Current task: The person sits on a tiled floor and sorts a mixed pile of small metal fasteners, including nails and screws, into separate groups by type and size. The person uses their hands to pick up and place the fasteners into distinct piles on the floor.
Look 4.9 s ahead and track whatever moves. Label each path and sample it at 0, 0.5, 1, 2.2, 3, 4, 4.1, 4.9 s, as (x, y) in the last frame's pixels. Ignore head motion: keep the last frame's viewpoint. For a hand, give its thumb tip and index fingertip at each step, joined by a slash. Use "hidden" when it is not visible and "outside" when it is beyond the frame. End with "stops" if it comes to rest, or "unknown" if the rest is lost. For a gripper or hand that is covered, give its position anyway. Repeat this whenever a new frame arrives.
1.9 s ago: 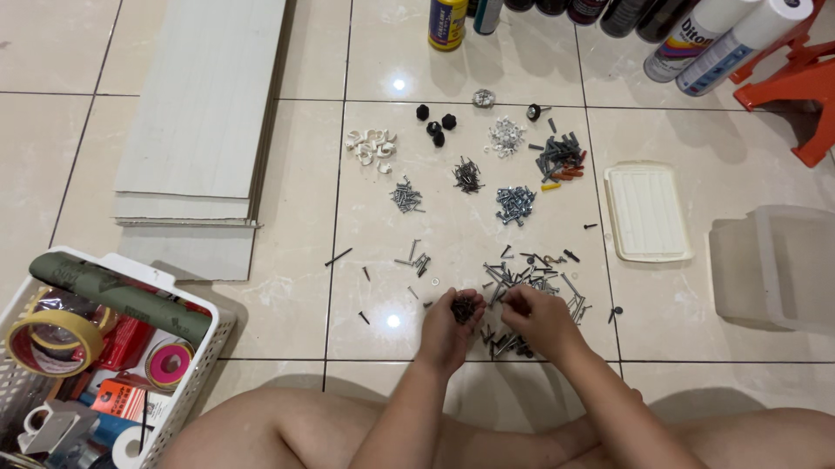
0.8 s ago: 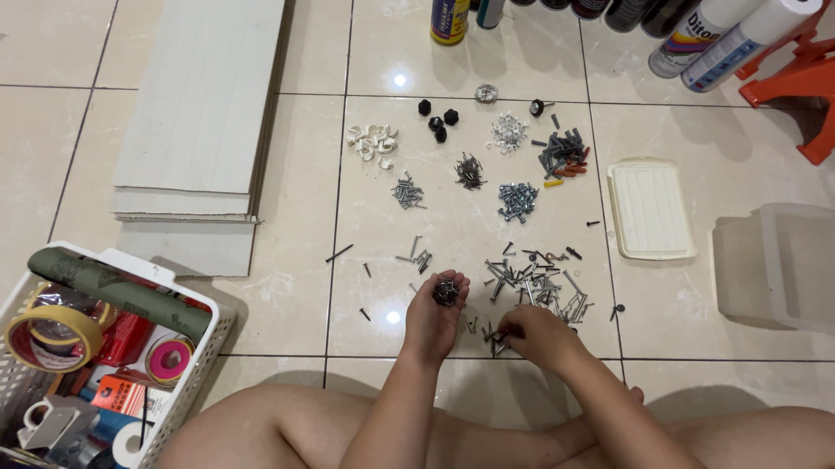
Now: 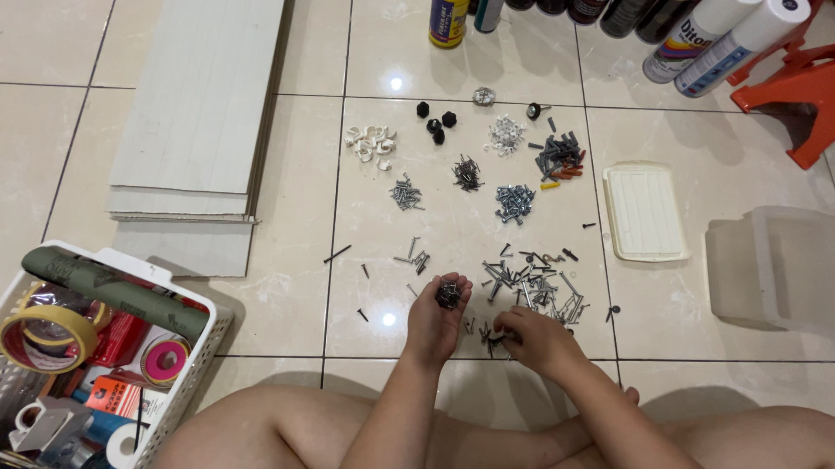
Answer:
left hand: (436, 278)/(454, 277) (436, 279)/(454, 278) (438, 281)/(457, 282) (441, 279)/(457, 282) (441, 280)/(458, 281) (452, 281)/(467, 285) (443, 278)/(459, 281) (440, 279)/(456, 281)
right hand: (505, 343)/(500, 334) (507, 344)/(499, 337) (504, 349)/(506, 341) (487, 330)/(491, 326) (466, 327)/(469, 326) (496, 318)/(496, 313) (497, 340)/(497, 335) (479, 331)/(481, 322)

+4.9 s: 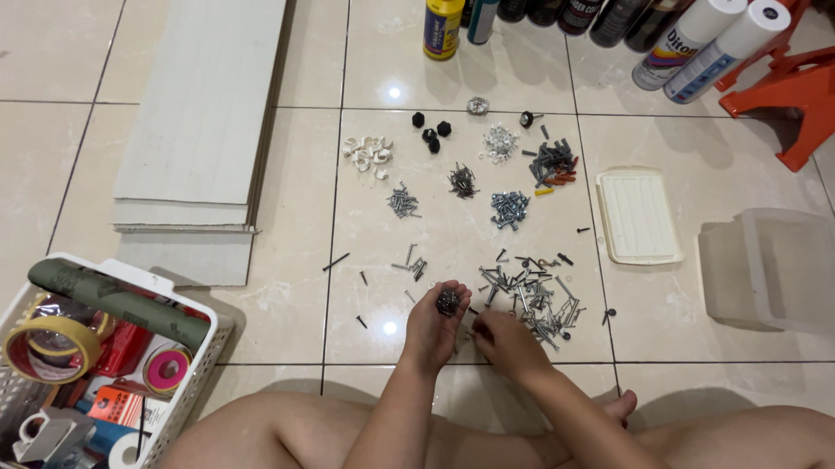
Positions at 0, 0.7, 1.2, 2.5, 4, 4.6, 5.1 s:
bunch of small dark nails: (447, 302) (450, 307) (469, 312) (476, 238) (460, 180) stops
left hand: (437, 284)/(453, 286) (441, 293)/(456, 294) (460, 293)/(474, 295) (455, 235)/(470, 211) (442, 300)/(447, 305) (458, 323)/(454, 315) (463, 320)/(461, 315)
right hand: (476, 335)/(479, 325) (476, 330)/(485, 322) (488, 306)/(489, 297) (502, 231)/(482, 212) (572, 314)/(567, 304) (523, 290)/(517, 278) (522, 291)/(516, 278)

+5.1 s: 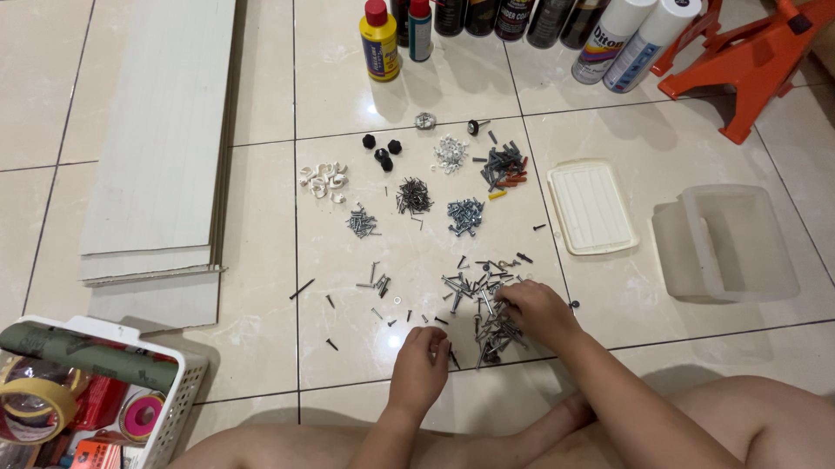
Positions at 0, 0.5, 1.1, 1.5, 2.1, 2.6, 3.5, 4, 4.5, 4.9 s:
left hand: (446, 342)/(444, 337) (454, 350)/(453, 343) (467, 357)/(467, 353) (469, 358)/(468, 354) (454, 324)/(491, 330) (438, 318)/(466, 325) (432, 321)/(456, 326) (429, 321)/(456, 326) (447, 323)/(477, 337) (455, 324)/(482, 336)
right hand: (505, 311)/(499, 299) (511, 318)/(503, 304) (522, 333)/(511, 322) (519, 340)/(520, 331) (491, 348)/(487, 343) (536, 323)/(535, 314) (505, 345)/(505, 338) (503, 347)/(505, 342) (511, 325)/(513, 318) (493, 342)/(487, 334)

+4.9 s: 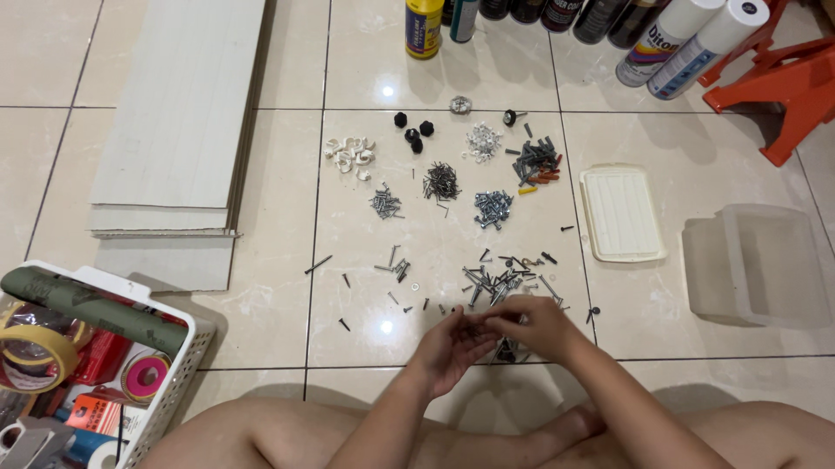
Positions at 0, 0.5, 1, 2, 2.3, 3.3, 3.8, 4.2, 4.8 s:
small handful of thin dark nails: (467, 334) (448, 322) (451, 323) (454, 327) (461, 332) (472, 335) (468, 330) (444, 314) (444, 315)
left hand: (457, 306)/(484, 319) (436, 304)/(456, 309) (439, 304)/(459, 309) (443, 307)/(465, 313) (451, 308)/(475, 319) (464, 316)/(487, 325) (461, 312)/(486, 321) (432, 297)/(455, 301) (430, 300)/(454, 302)
right hand: (496, 324)/(489, 316) (564, 323)/(562, 313) (558, 303)/(562, 309) (548, 313)/(549, 305) (538, 311)/(544, 299) (535, 272)/(537, 269) (536, 278)/(538, 274) (520, 291)/(514, 283) (496, 283)/(493, 275)

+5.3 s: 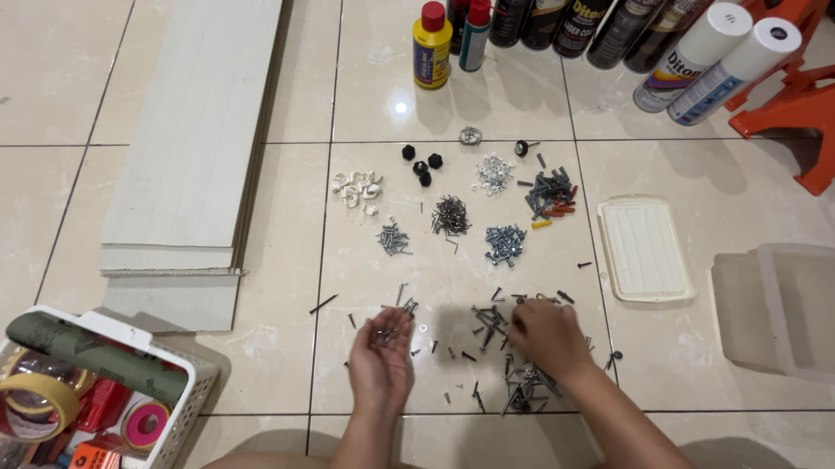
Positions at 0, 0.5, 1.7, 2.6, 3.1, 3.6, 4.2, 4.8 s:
small handful of thin dark nails: (386, 335) (460, 362) (460, 368) (444, 357) (446, 357) (471, 368) (473, 365) (463, 360)
left hand: (366, 324)/(390, 313) (448, 341)/(474, 348) (451, 351)/(470, 359) (431, 339)/(451, 342) (434, 339)/(456, 342) (458, 343)/(487, 356) (457, 342)/(485, 354) (448, 336)/(479, 345)
right hand: (511, 326)/(516, 320) (476, 366)/(479, 356) (484, 395)/(494, 390) (533, 349)/(530, 339) (532, 346)/(535, 338) (497, 364)/(494, 359) (504, 320)/(503, 314) (492, 349)/(491, 340)

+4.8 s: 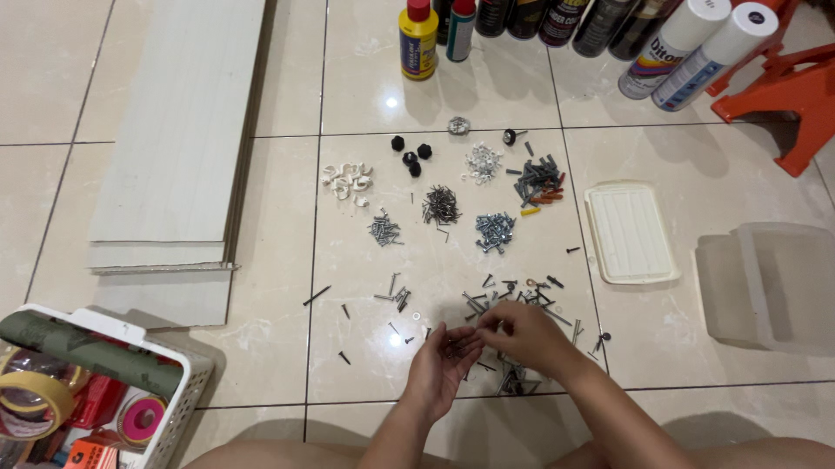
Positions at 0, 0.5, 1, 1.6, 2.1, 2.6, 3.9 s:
left hand: (440, 324)/(470, 331) (442, 323)/(469, 329) (440, 324)/(469, 330) (455, 328)/(484, 339) (450, 327)/(480, 335) (456, 331)/(484, 342) (451, 329)/(476, 338)
right hand: (483, 334)/(482, 326) (522, 351)/(524, 346) (520, 346)/(525, 339) (511, 346)/(508, 337) (511, 357)/(512, 349) (491, 359)/(493, 346) (490, 354)/(500, 350)

